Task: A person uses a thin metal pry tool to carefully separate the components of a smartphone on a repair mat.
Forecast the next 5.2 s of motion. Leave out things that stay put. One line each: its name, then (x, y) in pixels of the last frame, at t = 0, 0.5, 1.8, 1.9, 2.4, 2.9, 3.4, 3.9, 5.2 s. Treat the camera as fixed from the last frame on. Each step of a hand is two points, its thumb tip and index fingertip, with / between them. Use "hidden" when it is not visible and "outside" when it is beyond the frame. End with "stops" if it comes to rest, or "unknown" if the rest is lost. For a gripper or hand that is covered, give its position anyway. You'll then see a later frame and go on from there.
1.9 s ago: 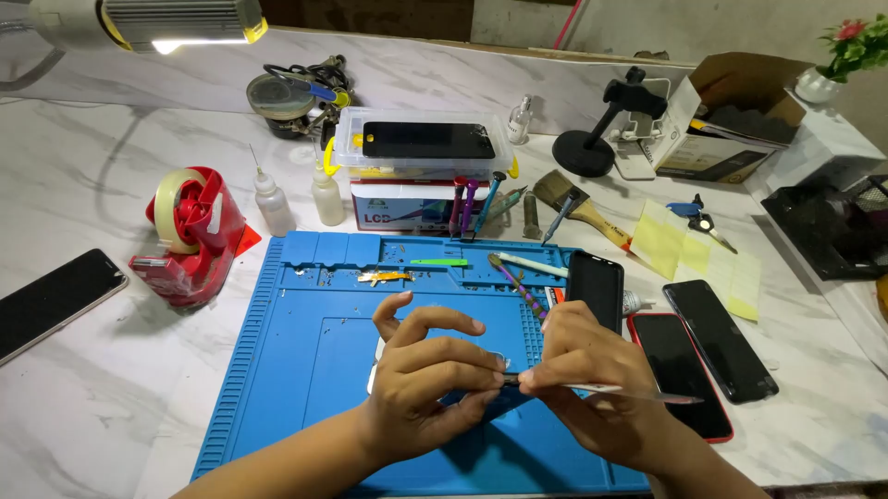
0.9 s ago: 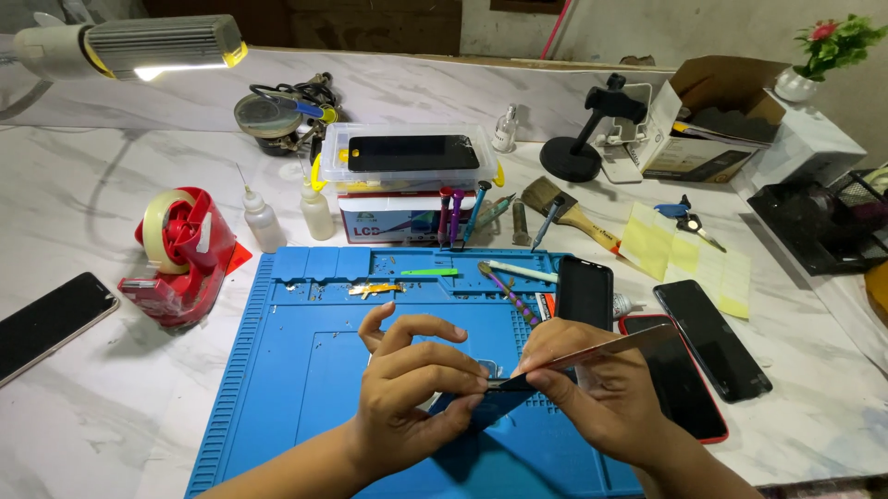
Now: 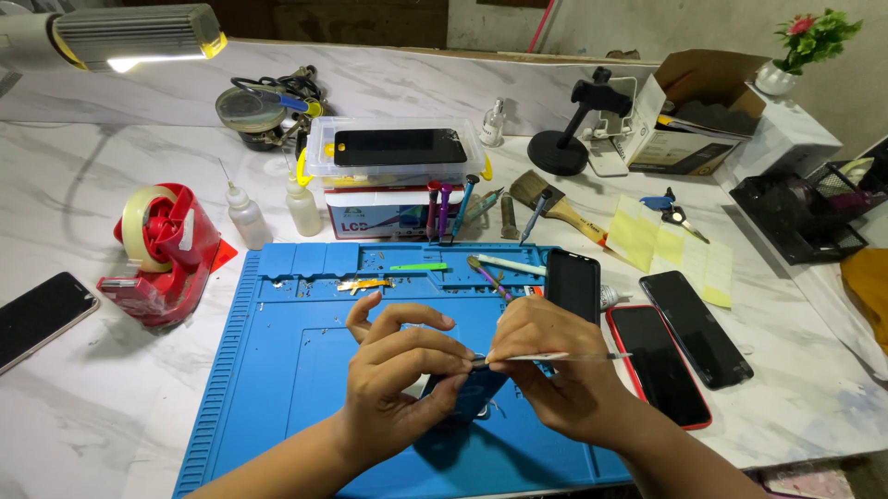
smartphone with colorful patterned back: (463, 390) (456, 393) (461, 398) (458, 400) (464, 406) (467, 403) (466, 402) (472, 402) (438, 430)
thin metal pry tool with red and white label: (558, 358) (548, 368) (537, 362) (537, 367) (565, 402) (532, 452) (568, 438) (584, 394) (564, 371)
left hand: (463, 368)/(461, 380) (450, 363)/(462, 370) (459, 380)/(489, 372) (460, 385)/(478, 368) (464, 412)/(478, 390) (463, 412)/(479, 381) (464, 403)/(497, 343) (468, 431)/(494, 343) (470, 402)/(499, 401)
right hand: (497, 359)/(488, 366) (492, 358)/(485, 372) (501, 376)/(498, 370) (499, 380)/(495, 378) (495, 400)/(489, 404) (476, 408)/(481, 413) (499, 414)/(499, 405) (520, 383)/(500, 385) (504, 362)/(501, 365)

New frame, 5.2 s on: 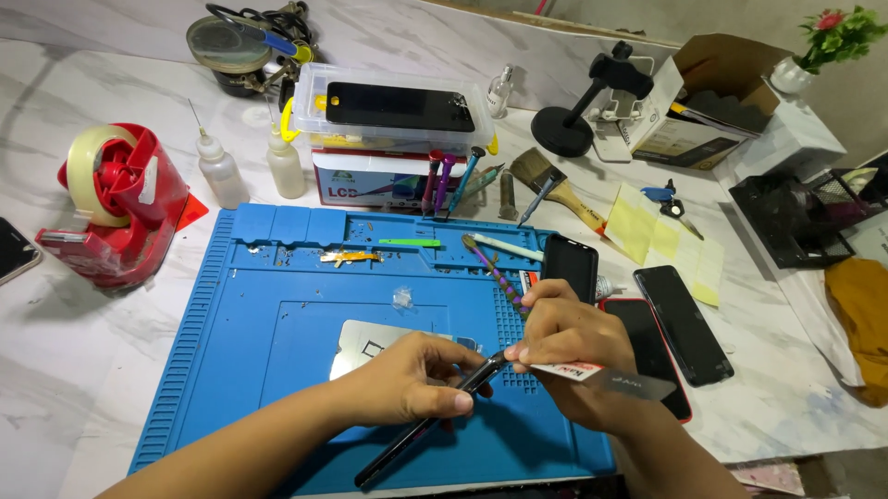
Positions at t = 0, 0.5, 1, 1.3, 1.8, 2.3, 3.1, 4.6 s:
smartphone with colorful patterned back: (433, 421) (435, 422) (436, 418) (438, 418) (443, 420) (453, 411) (473, 380) (452, 382)
thin metal pry tool with red and white label: (586, 376) (571, 371) (593, 332) (593, 350) (609, 381) (601, 418) (598, 437) (549, 471)
left hand: (472, 397)/(497, 392) (478, 398)/(499, 377) (454, 413)/(510, 389) (454, 411)/(508, 393) (472, 416)/(511, 372) (486, 399)/(504, 353) (501, 427)/(485, 326) (479, 441)/(453, 343)
right hand: (518, 359)/(515, 364) (510, 350)/(514, 360) (524, 366)/(542, 358) (516, 379)/(540, 369) (520, 392)/(540, 389) (517, 377)/(531, 389) (540, 420)/(559, 407) (508, 431)/(523, 433)

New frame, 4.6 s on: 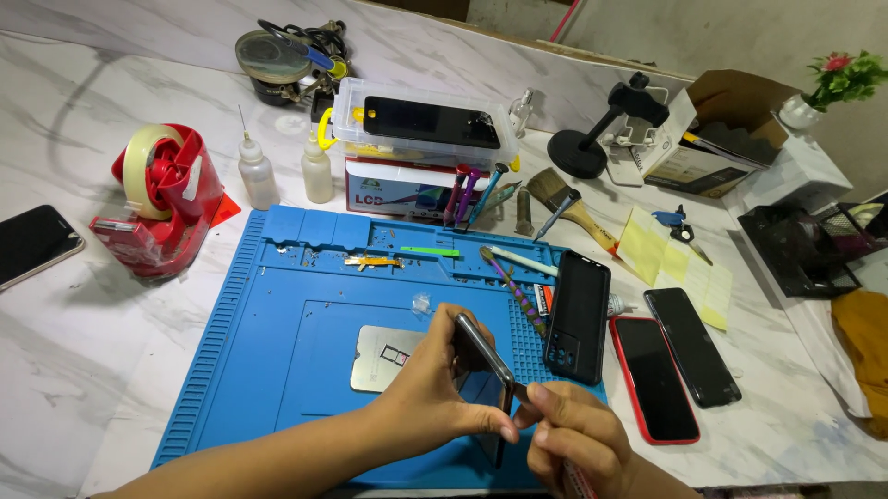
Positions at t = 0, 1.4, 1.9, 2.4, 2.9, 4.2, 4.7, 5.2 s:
smartphone with colorful patterned back: (481, 381) (480, 449) (408, 464) (393, 466) (390, 467) (381, 473) (377, 465) (380, 461)
thin metal pry tool with red and white label: (572, 471) (563, 485) outside outside outside outside outside outside
left hand: (509, 437)/(481, 345) (478, 467)/(471, 420) outside/(365, 485) outside/(359, 497) outside/(358, 497) outside/(353, 498) outside/(351, 495) outside/(354, 485)
right hand: (532, 432)/(547, 434) (530, 464)/(531, 458) outside outside outside outside outside outside

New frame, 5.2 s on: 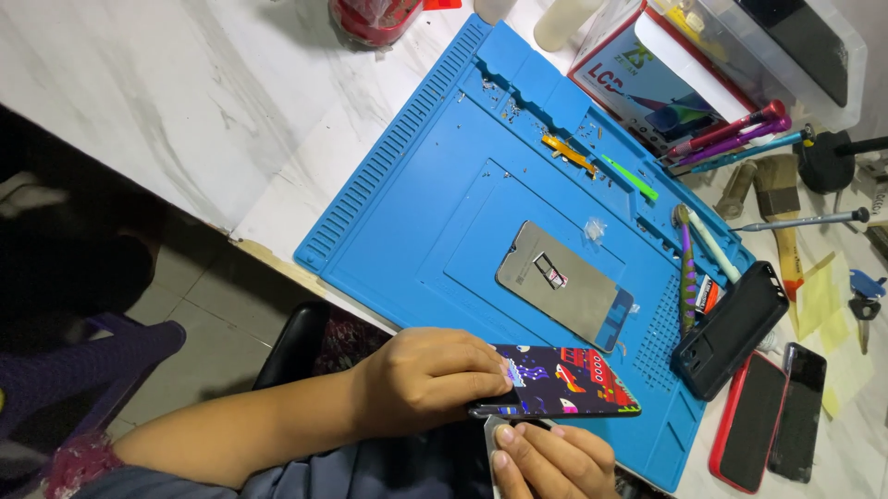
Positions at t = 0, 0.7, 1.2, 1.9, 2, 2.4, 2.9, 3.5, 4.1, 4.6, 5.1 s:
smartphone with colorful patterned back: (552, 381) (556, 379) (560, 371) (559, 372) (559, 371) (555, 373) (540, 387) (622, 457) outside outside (714, 496)
thin metal pry tool with red and white label: (498, 469) (527, 469) (572, 462) (529, 471) (526, 467) (547, 466) (637, 477) outside outside outside outside
left hand: (496, 408)/(505, 382) (495, 400)/(504, 377) (503, 383)/(506, 367) (505, 386)/(504, 368) (504, 386)/(504, 368) (497, 388)/(501, 372) (493, 377)/(508, 376) (594, 474)/(600, 471) outside outside outside
right hand: (500, 455)/(498, 452) (510, 448)/(508, 445) (525, 418)/(521, 414) (508, 430)/(512, 434) (508, 428)/(503, 442) (521, 436)/(528, 436) (608, 452)/(627, 451) outside outside outside outside

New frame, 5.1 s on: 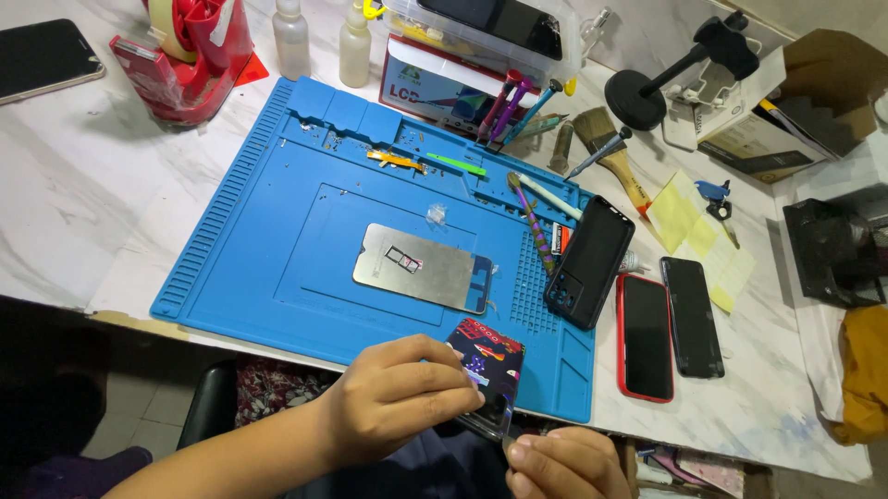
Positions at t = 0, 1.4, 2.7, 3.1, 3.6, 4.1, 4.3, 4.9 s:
smartphone with colorful patterned back: (483, 376) (469, 354) (470, 356) stops
thin metal pry tool with red and white label: (524, 469) (556, 440) (553, 453) (584, 440) (566, 445) (559, 449) (532, 461) (499, 445)
left hand: (455, 399)/(478, 392) (428, 348)/(441, 360) (424, 353)/(442, 363) (422, 349)/(442, 361) (426, 353)/(443, 365) (426, 357)/(443, 364) (432, 363)/(447, 367) (431, 378)/(450, 373)
right hand: (505, 469)/(513, 472) (491, 405)/(501, 405) (502, 411)/(501, 409) (502, 404)/(504, 407) (493, 413)/(493, 408) (494, 418)/(495, 415) (490, 427)/(496, 420) (480, 435)/(481, 438)

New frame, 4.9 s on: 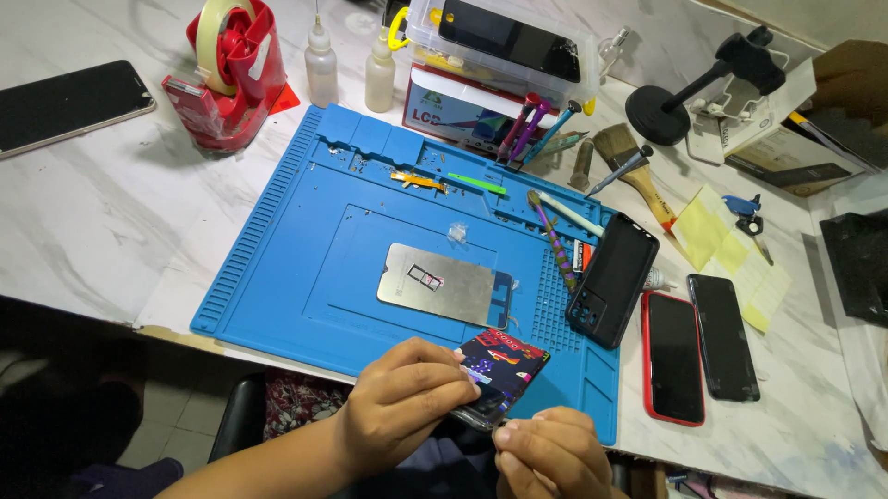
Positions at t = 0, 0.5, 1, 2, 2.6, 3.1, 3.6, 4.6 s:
smartphone with colorful patterned back: (494, 377) (493, 377) (494, 377) (491, 372) (438, 328) (434, 326) (437, 323) (415, 333)
thin metal pry tool with red and white label: (520, 464) (586, 451) (593, 455) (519, 485) (351, 340) (361, 348) (345, 334) (336, 358)
left hand: (453, 395)/(471, 390) (456, 387)/(471, 385) (458, 386)/(473, 388) (456, 383)/(466, 381) (375, 333)/(375, 317) (351, 328)/(362, 326) (354, 331)/(358, 319) (343, 352)/(352, 330)
right hand: (501, 454)/(502, 456) (518, 430)/(520, 425) (527, 437)/(524, 432) (488, 420)/(499, 436) (356, 326)/(346, 320) (363, 330)/(380, 318) (407, 336)/(409, 314) (311, 77)/(350, 20)

